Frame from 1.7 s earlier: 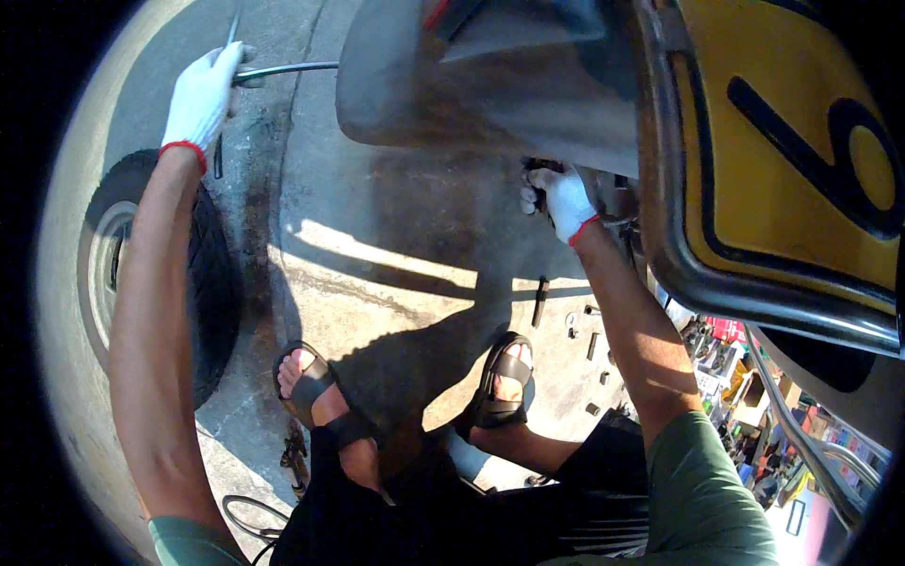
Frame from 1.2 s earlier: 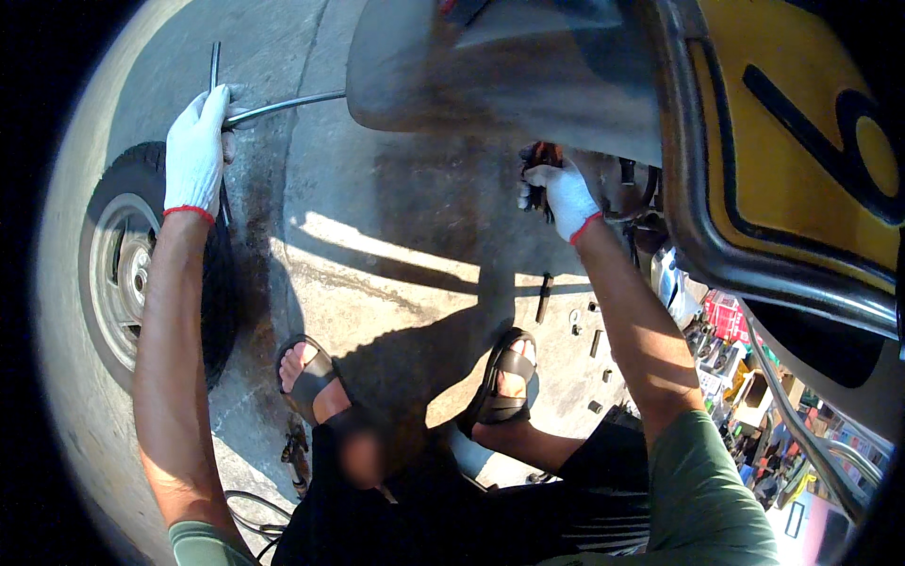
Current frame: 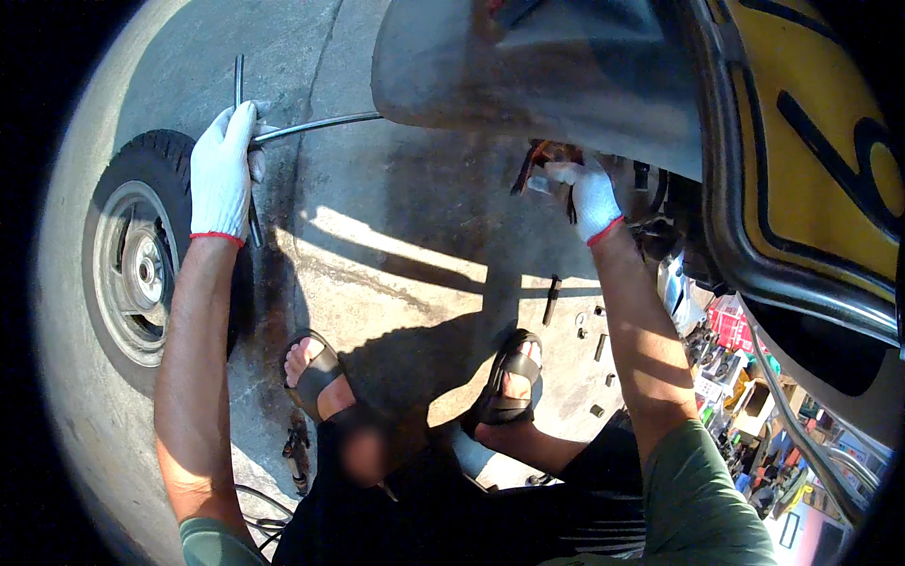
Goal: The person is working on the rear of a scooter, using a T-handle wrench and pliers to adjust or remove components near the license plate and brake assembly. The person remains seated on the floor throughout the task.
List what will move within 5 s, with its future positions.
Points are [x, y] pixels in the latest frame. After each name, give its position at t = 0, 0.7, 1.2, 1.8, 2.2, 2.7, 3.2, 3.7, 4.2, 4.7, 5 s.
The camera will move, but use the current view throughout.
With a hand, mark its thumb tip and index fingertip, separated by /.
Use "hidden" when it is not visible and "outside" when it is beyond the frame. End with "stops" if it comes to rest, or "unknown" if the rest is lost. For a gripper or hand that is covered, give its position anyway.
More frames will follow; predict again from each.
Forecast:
metal T-handle socket wrench: [308, 126] [308, 106] [312, 92] [310, 79] [313, 79] [316, 73] [315, 82] [309, 102] [313, 99] [459, 97] [452, 96]
orange-handled pliers: [546, 158] [550, 168] [547, 169] [549, 171] [549, 172] [546, 180] [528, 178] [535, 205] [543, 194] [557, 141] [569, 131]
left hand: [248, 102]/[261, 112] [258, 80]/[274, 84] [265, 67]/[280, 67] [264, 76]/[278, 52] [273, 61]/[269, 60] [286, 36]/[265, 49] [285, 49]/[269, 63] [276, 75]/[269, 79] [285, 76]/[280, 81] [279, 79]/[272, 90] [282, 80]/[275, 88]
right hand: [553, 166]/[555, 139] [546, 164]/[535, 159] [544, 167]/[533, 161] [543, 168]/[537, 163] [542, 170]/[537, 165] [541, 173]/[539, 169] [545, 163]/[542, 149] [565, 171]/[562, 155] [566, 178]/[562, 163] [558, 169]/[546, 167] [566, 171]/[561, 163]

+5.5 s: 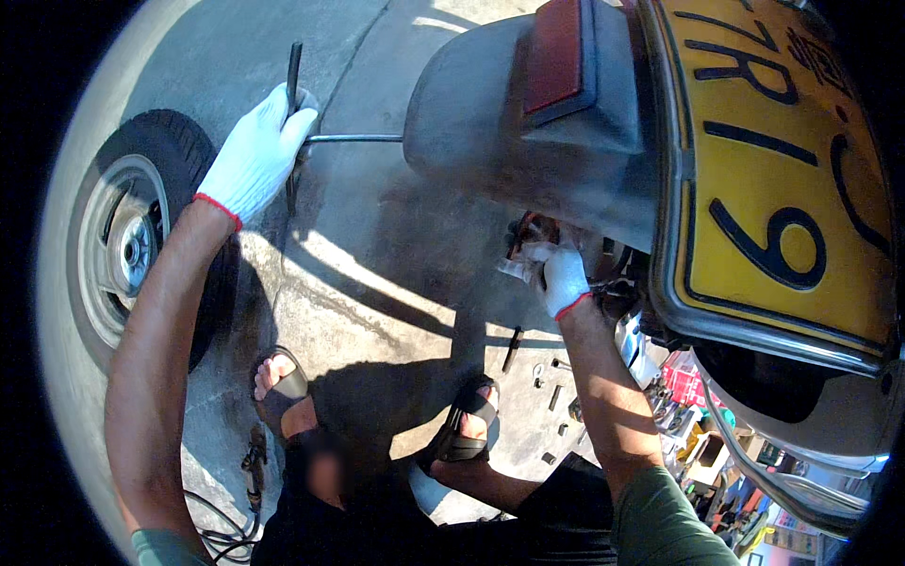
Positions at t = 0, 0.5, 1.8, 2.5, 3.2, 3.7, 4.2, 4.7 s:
metal T-handle socket wrench: [346, 137] [343, 134] [331, 143] [335, 148] [479, 183] [500, 168] [495, 167] [487, 169]
orange-handled pliers: [532, 229] [519, 229] [521, 239] [524, 257] [558, 195] [557, 199] [546, 207] [536, 208]
left hand: [307, 112]/[300, 111] [305, 110]/[297, 107] [294, 119]/[290, 119] [300, 131]/[299, 127] [307, 150]/[299, 146] [304, 129]/[295, 124] [298, 134]/[287, 130] [300, 141]/[292, 137]
right hand: [535, 243]/[543, 222] [515, 270]/[518, 239] [545, 231]/[543, 224] [547, 245]/[544, 237] [552, 230]/[546, 217] [550, 232]/[545, 233] [541, 229]/[538, 231] [525, 235]/[527, 226]

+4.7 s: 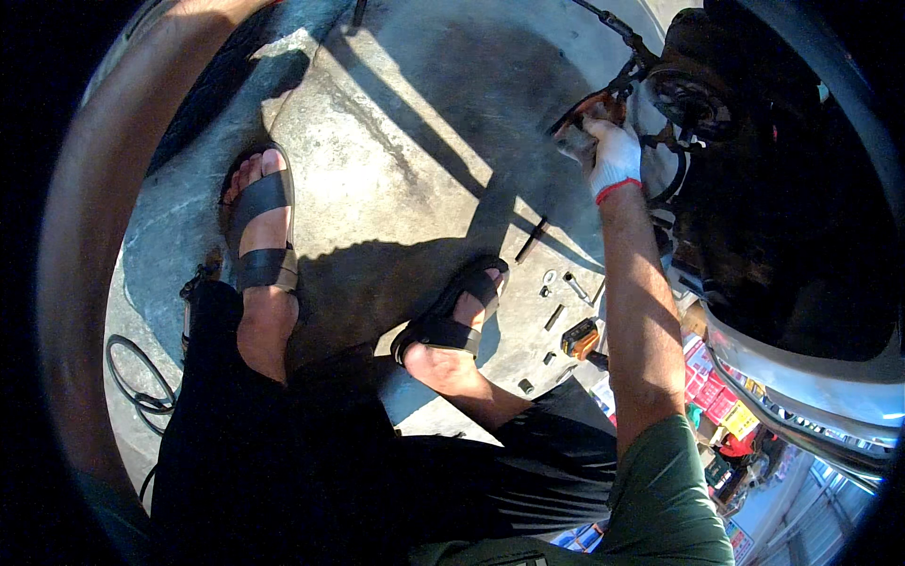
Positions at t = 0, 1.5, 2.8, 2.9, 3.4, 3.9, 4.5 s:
metal T-handle socket wrench: [594, 10] [468, 3] outside outside outside outside outside
orange-handled pliers: [608, 96] [623, 85] [623, 85] [624, 85] [622, 88] [622, 92] [617, 99]
right hand: [589, 118]/[591, 112] [616, 100]/[607, 96] [599, 105]/[601, 105] [600, 106]/[601, 108] [598, 108]/[596, 109] [598, 105]/[596, 108] [595, 113]/[591, 110]

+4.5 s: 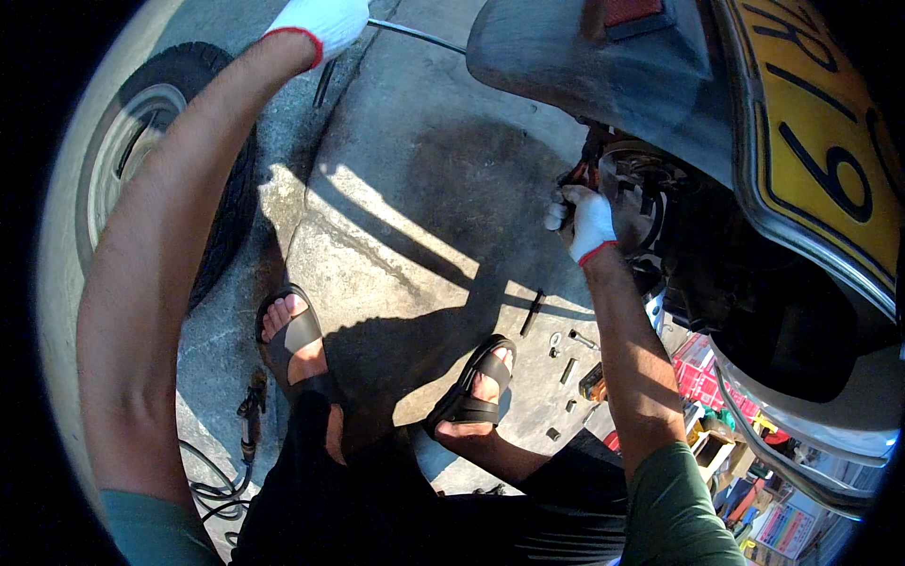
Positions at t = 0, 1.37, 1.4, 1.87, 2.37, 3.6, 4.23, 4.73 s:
metal T-handle socket wrench: [410, 31] [387, 51] [386, 52] [400, 52] [558, 105] [516, 74] [518, 78] [502, 73]
orange-handled pliers: [584, 170] [568, 207] [568, 206] [587, 161] stops
left hand: [366, 3]/[355, 1] [319, 50]/outside [319, 52]/outside [344, 41]/outside [355, 7]/outside [357, 2]/outside [359, 8]/outside unknown
right hand: [566, 189]/[562, 187] [579, 174]/[573, 177] [580, 173]/[573, 176] [575, 172]/[567, 179] [576, 175]/[568, 177] [566, 187]/[565, 185] [565, 187]/[564, 191] [575, 184]/[571, 183]

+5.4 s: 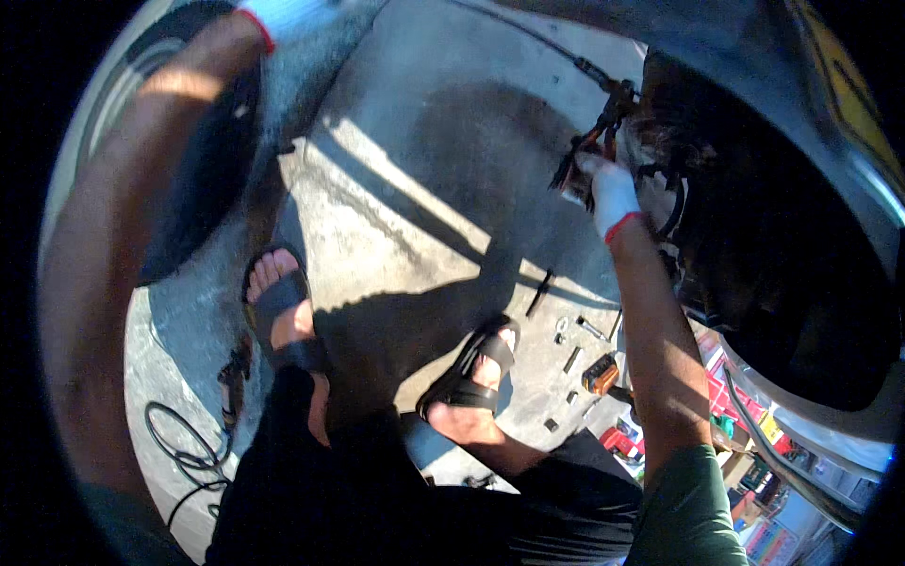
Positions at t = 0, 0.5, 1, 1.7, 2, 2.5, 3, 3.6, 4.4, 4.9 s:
metal T-handle socket wrench: [509, 21] [491, 14] [579, 58] [410, 6] [414, 7] outside [418, 117] [448, 144] [464, 146] [464, 146]
orange-handled pliers: [600, 133] [613, 141] [524, 238] [518, 233] [516, 235] [520, 230] [518, 230] [520, 225] [448, 238] [472, 251]
left hand: outside outside outside outside outside outside [353, 121]/[352, 123] [375, 185]/[367, 187] unknown
right hand: [586, 154]/[584, 152] [596, 180]/[588, 176] [526, 261]/[521, 246] [520, 268]/[513, 250] [518, 268]/[513, 253] [519, 264]/[512, 245] [519, 263]/[511, 243] [519, 259]/[512, 239] [435, 258]/[433, 249] [459, 271]/[455, 262]

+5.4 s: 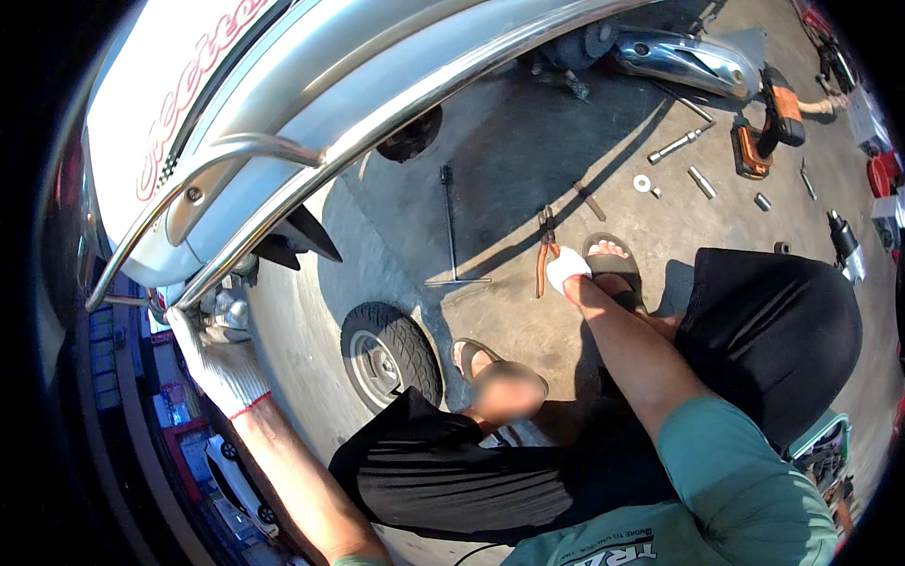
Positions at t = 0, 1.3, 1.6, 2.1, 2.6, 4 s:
left hand: [172, 312]/[189, 286] [170, 314]/[197, 303] [171, 312]/[200, 308] [171, 313]/[198, 302] [179, 313]/[203, 303] [174, 310]/[194, 293]

